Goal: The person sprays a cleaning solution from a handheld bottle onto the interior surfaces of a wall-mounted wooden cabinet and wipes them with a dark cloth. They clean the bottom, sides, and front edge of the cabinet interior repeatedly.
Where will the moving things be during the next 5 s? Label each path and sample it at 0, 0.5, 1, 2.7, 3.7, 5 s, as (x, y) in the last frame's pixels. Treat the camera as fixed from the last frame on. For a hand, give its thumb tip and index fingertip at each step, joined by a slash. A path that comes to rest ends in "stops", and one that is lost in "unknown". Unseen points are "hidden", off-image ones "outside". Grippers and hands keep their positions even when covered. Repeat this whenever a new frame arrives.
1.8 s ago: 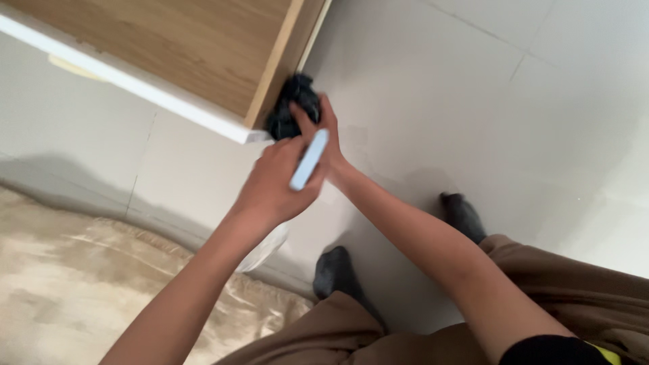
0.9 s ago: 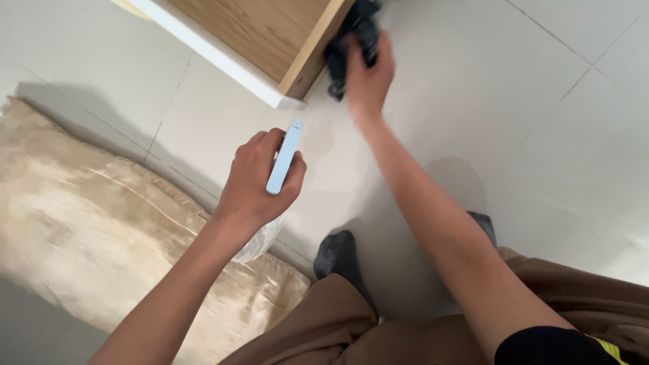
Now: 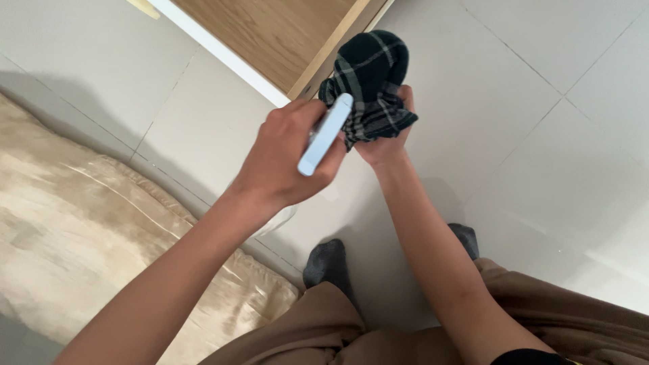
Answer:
clear spray bottle with light blue trigger head: (299, 177) (279, 173) (278, 177) (290, 186) (284, 203) (287, 210)
dark plaid cloth: (368, 86) (330, 91) (367, 32) hidden (342, 55) (379, 19)
left hand: (337, 136)/(324, 138) (311, 131)/(306, 121) (302, 144)/(301, 120) (310, 160)/(311, 135) (307, 181)/(306, 164) (310, 185)/(307, 171)
right hand: (397, 83)/(365, 74) (325, 109)/(333, 89) (370, 28)/(377, 15) unknown

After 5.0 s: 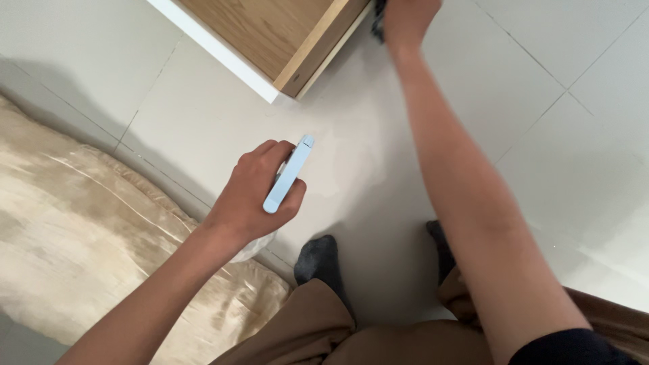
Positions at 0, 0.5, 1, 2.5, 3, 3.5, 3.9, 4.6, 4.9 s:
clear spray bottle with light blue trigger head: (270, 208) (271, 203) (267, 212) (264, 207) (267, 201) (266, 210) (274, 210) (268, 217) (268, 222)
dark plaid cloth: (379, 18) (304, 96) (352, 35) hidden (300, 69) (351, 2) outside (298, 56) outside
left hand: (295, 184)/(294, 168) (294, 180)/(292, 160) (289, 185)/(289, 164) (287, 187)/(288, 162) (294, 187)/(299, 160) (296, 193)/(297, 172) (302, 199)/(301, 174) (292, 204)/(292, 175) (291, 207)/(291, 184)
right hand: outside (299, 100)/(308, 102) (357, 17)/(359, 12) unknown

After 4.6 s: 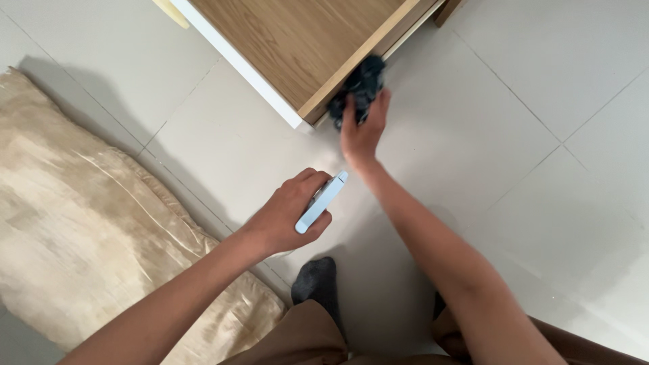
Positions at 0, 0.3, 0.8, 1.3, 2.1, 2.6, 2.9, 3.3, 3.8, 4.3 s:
clear spray bottle with light blue trigger head: (300, 220) (297, 225) (299, 220) (287, 199) (270, 197) (231, 157) (248, 154) (264, 152) (289, 107) (323, 69)
dark plaid cloth: (359, 88) (436, 25) (360, 82) (376, 61) (326, 82) (305, 92) (295, 111) (318, 103) (336, 61) (353, 39)
wooden drawer with white front: (299, 43) (299, 43) (299, 43) (299, 43) (299, 43) (285, 29) (290, 23) (289, 30) (290, 20) (315, 14)
left hand: (326, 215)/(331, 189) (323, 217)/(327, 197) (326, 214)/(329, 189) (302, 167)/(296, 155) (281, 154)/(280, 154) (225, 106)/(194, 72) (232, 92)/(219, 64) (258, 94)/(261, 72) (292, 51)/(272, 24) (333, 14)/outside
right hand: (356, 94)/(367, 80) outside (358, 83)/(373, 71) (371, 60)/(386, 48) (323, 81)/(340, 65) (300, 94)/(300, 84) (289, 109)/(290, 102) (312, 97)/(315, 92) (331, 59)/(337, 53) (350, 39)/(358, 33)

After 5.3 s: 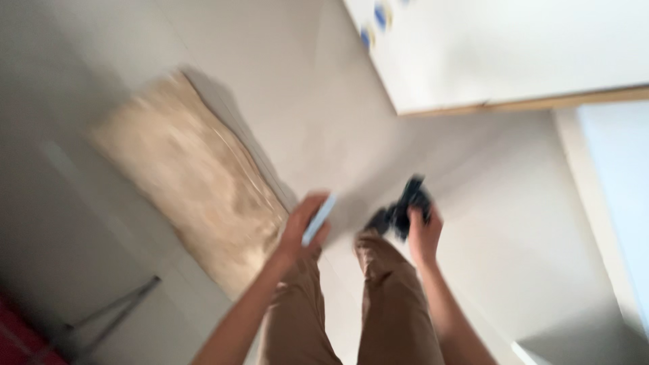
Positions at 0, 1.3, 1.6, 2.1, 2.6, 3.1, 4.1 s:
clear spray bottle with light blue trigger head: (309, 228) (275, 168) (317, 150) (280, 123) (171, 132) (168, 148) (169, 173)
dark plaid cloth: (411, 206) (380, 195) (386, 186) (350, 178) (248, 202) (226, 212) (268, 214)
wooden drawer with white front: hidden (413, 147) (415, 168) (398, 165) (340, 163) (327, 173) (331, 155)
left hand: (325, 222)/(327, 199) (320, 189)/(344, 155) (348, 179)/(376, 157) (295, 151)/(344, 127) (203, 169)/(267, 133) (197, 183)/(247, 151) (198, 216)/(233, 201)
right hand: (412, 206)/(412, 200) (380, 195)/(395, 187) (385, 192)/(400, 184) (343, 184)/(362, 180) (242, 209)/(268, 203) (221, 219)/(252, 210) (278, 238)/(275, 213)

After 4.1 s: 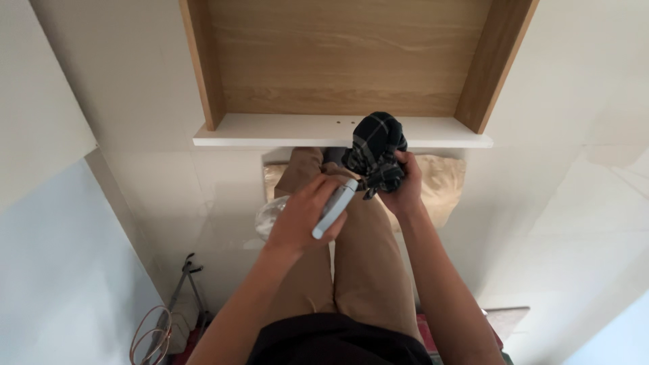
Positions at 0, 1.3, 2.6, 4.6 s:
clear spray bottle with light blue trigger head: (304, 215) (291, 189) (214, 208) (315, 189)
dark plaid cloth: (376, 152) (355, 129) (268, 74) (353, 62)
left hand: (340, 211)/(343, 183) (332, 173)/(321, 153) (230, 192)/(223, 175) (333, 182)/(325, 156)
right hand: (401, 153)/(379, 146) (376, 119)/(353, 118) (272, 82)/(262, 65) (366, 57)/(370, 48)

